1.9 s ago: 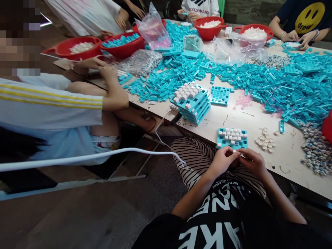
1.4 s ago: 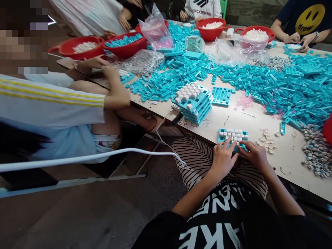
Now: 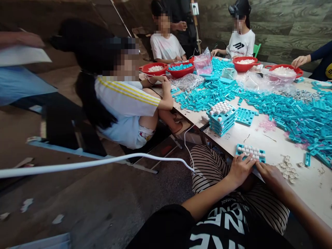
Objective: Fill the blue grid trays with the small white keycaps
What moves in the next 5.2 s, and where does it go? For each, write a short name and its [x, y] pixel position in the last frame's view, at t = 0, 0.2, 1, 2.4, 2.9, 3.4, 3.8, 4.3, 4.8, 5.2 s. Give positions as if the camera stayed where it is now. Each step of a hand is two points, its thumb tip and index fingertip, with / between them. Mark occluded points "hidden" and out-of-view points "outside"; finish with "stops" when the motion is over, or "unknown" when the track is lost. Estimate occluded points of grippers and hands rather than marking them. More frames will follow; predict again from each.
blue grid tray with white keycaps: [250, 156] [250, 155] [250, 154] [246, 159] [243, 163] [246, 162] [245, 162] [238, 161] [245, 160] [247, 159]
left hand: [254, 167]/[256, 160] [254, 169]/[256, 160] [254, 168]/[256, 159] [248, 169]/[250, 181] [248, 169]/[248, 173] [250, 165]/[249, 164] [250, 163]/[248, 160] [244, 164]/[243, 167] [250, 166]/[251, 183] [256, 172]/[257, 186]
right hand: [262, 168]/[255, 163] [263, 167]/[256, 161] [258, 167]/[254, 161] [255, 172]/[251, 165] [250, 177]/[245, 171] [255, 178]/[251, 172] [266, 178]/[263, 172] [282, 177]/[281, 173] [291, 168]/[291, 169] [259, 176]/[261, 172]

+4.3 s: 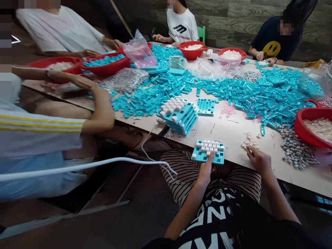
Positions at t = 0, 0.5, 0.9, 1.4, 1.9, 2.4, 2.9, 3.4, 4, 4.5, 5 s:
blue grid tray with white keycaps: [209, 151] [213, 148] [214, 147] [214, 147] [214, 147] [214, 147] [214, 147] [212, 148] stops
left hand: [214, 152]/[215, 155] [219, 152]/[224, 167] [224, 156]/[229, 168] [220, 157]/[222, 161] [224, 160]/[226, 165] [224, 161]/[227, 165] [224, 161]/[227, 166] [216, 155]/[218, 164] [213, 153]/[224, 166] [213, 150]/[222, 157] [220, 150]/[220, 163]
right hand: [248, 150]/[247, 146] [252, 141]/[252, 141] [228, 158]/[229, 154] [223, 159]/[222, 157] [226, 150]/[224, 149] [225, 151]/[224, 150] [235, 144]/[233, 143] [241, 146]/[240, 145] [232, 150]/[232, 147] [222, 153]/[221, 149] [222, 153]/[220, 152]

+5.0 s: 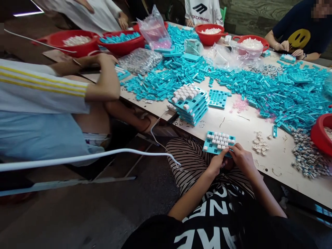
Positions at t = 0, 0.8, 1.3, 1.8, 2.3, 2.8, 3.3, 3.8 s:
blue grid tray with white keycaps: [219, 144] [220, 147] [205, 118] [188, 88] [186, 84] stops
left hand: [228, 146]/[226, 160] [217, 149]/[221, 160] unknown
right hand: [229, 150]/[228, 148] [231, 152]/[229, 150] [241, 150]/[240, 141] [241, 150]/[239, 141] [241, 148]/[239, 140] stops

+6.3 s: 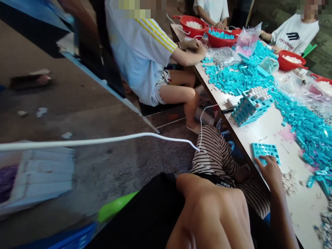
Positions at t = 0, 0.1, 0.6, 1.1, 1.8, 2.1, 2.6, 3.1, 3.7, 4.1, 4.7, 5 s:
empty blue grid tray: [266, 153] [265, 152] [273, 155] [275, 161] [268, 159] [264, 157] [263, 157] [263, 157] [275, 160] [270, 158] stops
right hand: [256, 158]/[259, 158] [259, 158]/[260, 155] [291, 177]/[288, 172] [273, 169]/[273, 166] [267, 166]/[265, 163] [268, 169]/[265, 166] [268, 169]/[265, 166] [274, 170]/[275, 164] [290, 177]/[285, 174] [272, 176]/[269, 170] [266, 178]/[265, 174] [276, 172]/[273, 168]

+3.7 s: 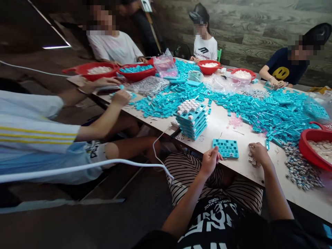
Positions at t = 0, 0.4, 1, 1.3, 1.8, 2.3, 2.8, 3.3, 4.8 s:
left hand: [217, 146]/[218, 159] [226, 153]/[234, 158] [230, 161]/[232, 166] [229, 159]/[229, 155] [230, 157]/[232, 151] [227, 155]/[231, 152] [231, 163]/[231, 153] [227, 163]/[220, 155] [224, 169]/[222, 172]
right hand: [251, 148]/[248, 147] [233, 161]/[229, 158] [230, 166]/[229, 162] [235, 154]/[234, 152] [232, 154]/[231, 155] [232, 154]/[234, 156] [230, 155]/[232, 155] [255, 151]/[255, 152] [247, 156]/[250, 156]

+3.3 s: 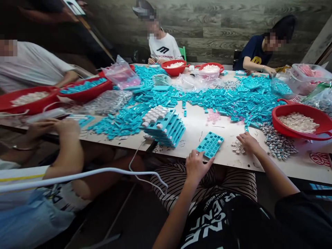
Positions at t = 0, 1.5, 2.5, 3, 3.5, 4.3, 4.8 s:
left hand: [211, 158]/[204, 153] [208, 166]/[209, 169] [211, 181]/[213, 187] [212, 181]/[212, 186] [211, 180]/[212, 184] [211, 178]/[212, 180] [211, 178]/[212, 180]
right hand: [237, 138]/[238, 139] [230, 145]/[234, 144] [258, 127]/[256, 126] [256, 131]/[259, 127] [258, 128]/[259, 127] [255, 128]/[256, 131] [255, 130]/[256, 131]

